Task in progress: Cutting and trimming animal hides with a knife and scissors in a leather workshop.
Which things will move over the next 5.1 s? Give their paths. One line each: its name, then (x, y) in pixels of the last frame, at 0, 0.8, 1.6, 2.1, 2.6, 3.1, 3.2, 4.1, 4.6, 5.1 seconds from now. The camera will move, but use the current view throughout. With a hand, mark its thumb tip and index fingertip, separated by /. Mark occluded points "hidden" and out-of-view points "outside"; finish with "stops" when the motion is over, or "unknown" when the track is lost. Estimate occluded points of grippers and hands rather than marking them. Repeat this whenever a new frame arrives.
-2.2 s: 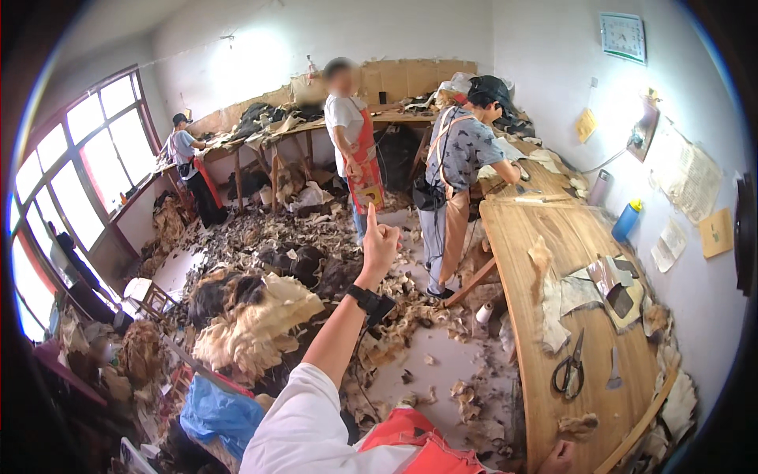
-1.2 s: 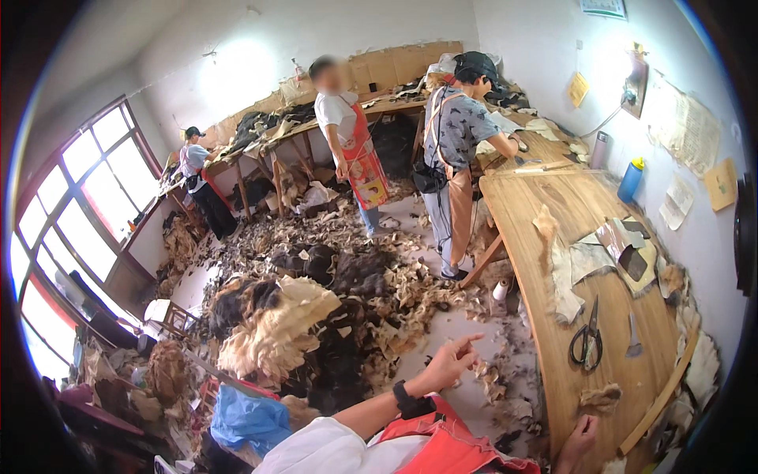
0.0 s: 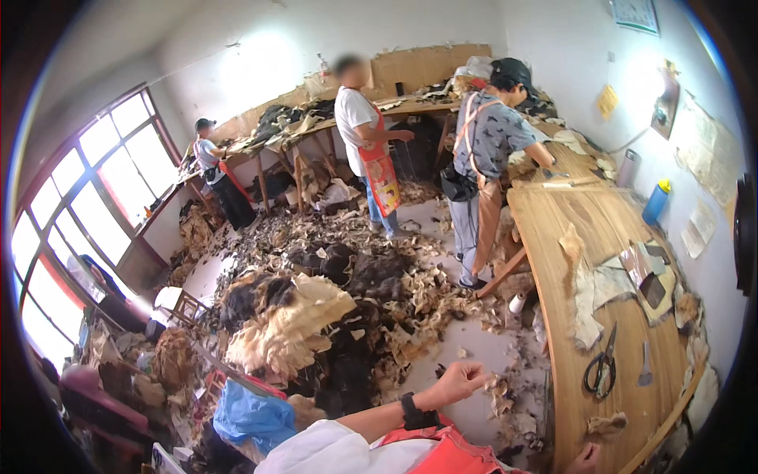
left hand: (489, 374)/(473, 383) (459, 347)/(445, 358) (458, 338)/(448, 350) (459, 338)/(459, 344) (460, 336)/(461, 343) (463, 338)/(464, 344) (463, 337)/(465, 342) (464, 333)/(454, 342) (462, 334)/(451, 345) (429, 284)/(430, 289)
right hand: (590, 441)/(588, 441) (602, 452)/(608, 454) (608, 456)/(618, 460) unknown

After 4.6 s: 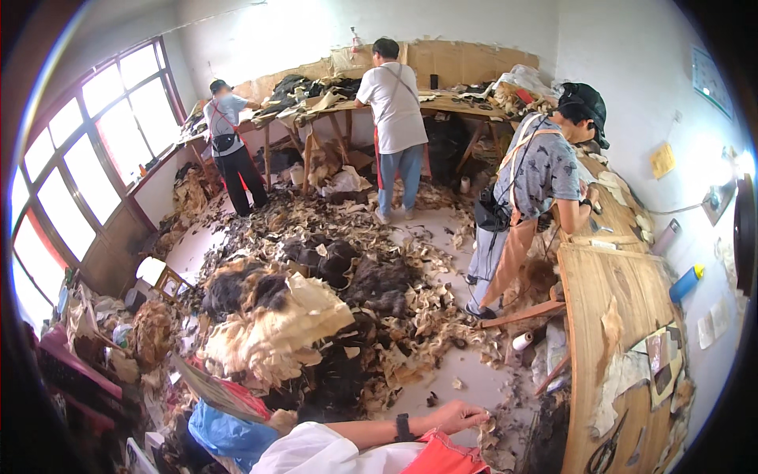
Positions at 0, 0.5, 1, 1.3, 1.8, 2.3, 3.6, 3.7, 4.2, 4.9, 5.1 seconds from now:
left hand: (487, 416)/(471, 420) (465, 363)/(465, 368) (374, 246)/(431, 234) (490, 338)/(538, 339) outside outside outside outside outside (572, 465)/(570, 466) (575, 471)/(573, 471)

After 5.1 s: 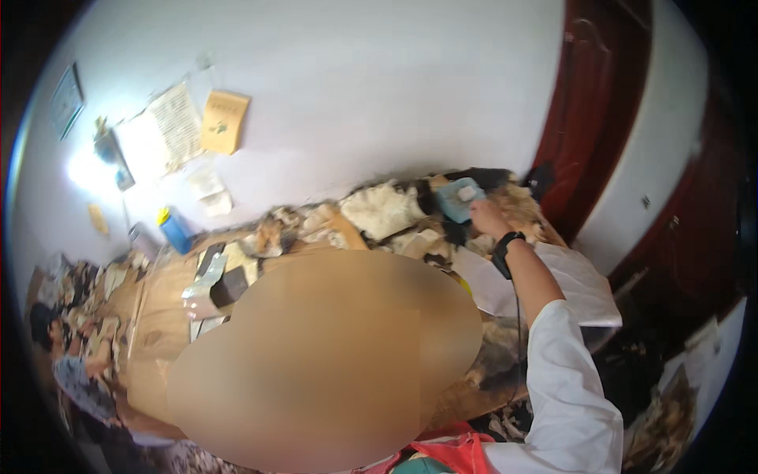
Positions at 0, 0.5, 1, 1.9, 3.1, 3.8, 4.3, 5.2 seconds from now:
needle with pale thread: hidden hidden hidden outside hidden (240, 371) (251, 380) (228, 377)
left hand: (291, 439)/(297, 433) (329, 436)/(336, 430) (337, 434)/(344, 427) outside (202, 461)/(203, 462) (205, 363)/(206, 361) (222, 382)/(223, 375) (202, 361)/(200, 353)
right hand: (473, 210)/(473, 211) (466, 197)/(465, 196) (461, 194)/(460, 189) outside (406, 258)/(410, 259) (225, 369)/(227, 366) (231, 376)/(237, 375) (229, 381)/(236, 383)

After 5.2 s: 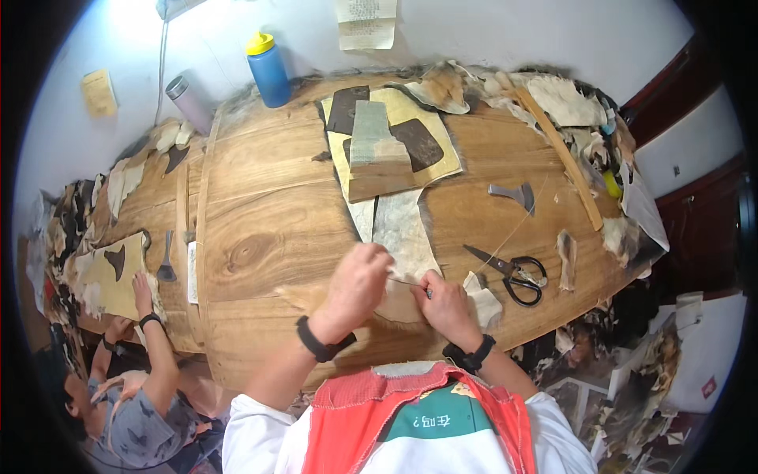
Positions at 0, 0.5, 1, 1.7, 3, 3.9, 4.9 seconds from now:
needle with pale thread: (409, 283) (399, 281) (399, 278) (397, 272) (392, 270) (402, 278) (398, 280)
left hand: (376, 270)/(379, 258) (385, 283)/(386, 270) (387, 279)/(389, 273) (388, 277)/(389, 271) (387, 274)/(388, 273) (389, 276)/(391, 272) (390, 269)/(389, 269)
right hand: (414, 288)/(424, 288) (400, 287)/(407, 274) (402, 285)/(408, 276) (402, 263)/(404, 261) (395, 282)/(403, 279) (413, 287)/(416, 278) (406, 294)/(408, 297)

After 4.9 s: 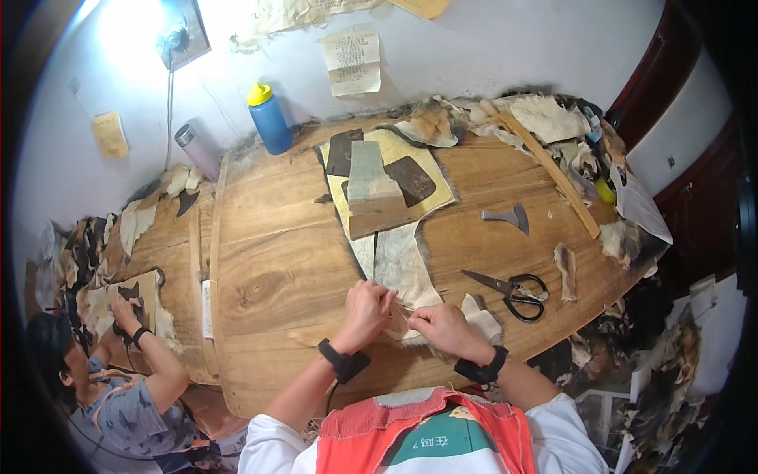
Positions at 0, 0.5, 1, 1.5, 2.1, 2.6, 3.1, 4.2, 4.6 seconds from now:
black-handled scissors: (510, 290) (510, 290) (510, 290) (510, 290) (510, 290) (510, 290) (509, 286) (514, 272) (522, 270)
cream hide piece with tan tip: (403, 326) (405, 329) (407, 324) (399, 329) (407, 328) (404, 331) (417, 330) (426, 331) (426, 333)
needle with pale thread: (403, 308) (401, 309) (400, 327) (409, 314) (427, 331) (439, 327) hidden hidden hidden
left hand: (395, 299)/(395, 299) (385, 315)/(397, 317) (394, 303)/(395, 302) (395, 303)/(398, 300) (394, 306)/(399, 307) (376, 367)/(389, 353) (415, 338)/(394, 302) (444, 347)/(422, 312) (412, 328)/(414, 305)
right hand: (411, 321)/(414, 324) (403, 327)/(400, 328) (405, 364)/(410, 364) (412, 344)/(426, 344) (450, 346)/(457, 349) (469, 338)/(477, 328) (521, 300)/(522, 289) (515, 291)/(524, 276) (483, 305)/(482, 303)

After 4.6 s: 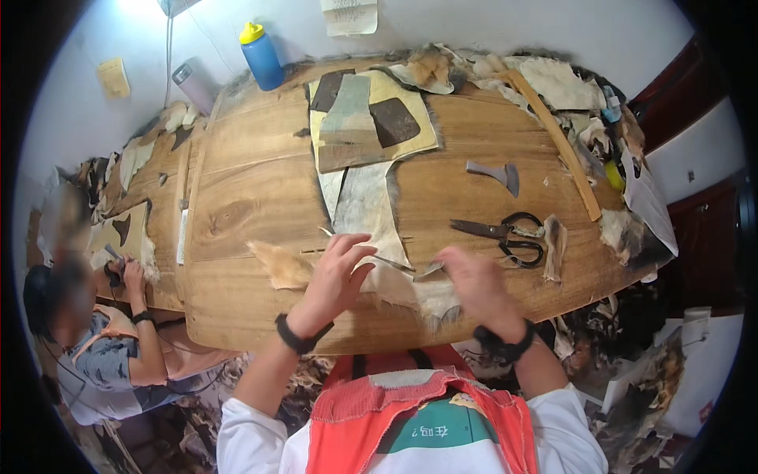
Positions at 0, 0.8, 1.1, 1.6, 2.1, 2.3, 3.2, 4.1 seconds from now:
cream hide piece with tan tip: (381, 282) (386, 284) (388, 286) (385, 282) (386, 285) (387, 286) (385, 282) (359, 274)
needle with pale thread: hidden (400, 265) (401, 263) (397, 258) (398, 258) (400, 263) (414, 273) (384, 298)
left hand: (368, 274)/(372, 249) (384, 266)/(386, 261) (389, 269)/(392, 259) (389, 267)/(391, 263) (389, 268)/(391, 263) (390, 266)/(392, 263) (388, 266)/(392, 256) (397, 295)/(402, 288)
right hand: (447, 263)/(447, 260) (402, 272)/(408, 267) (403, 271)/(409, 269) (407, 255)/(408, 252) (404, 263)/(409, 254) (400, 268)/(408, 248) (407, 317)/(411, 315) (406, 286)/(404, 295)

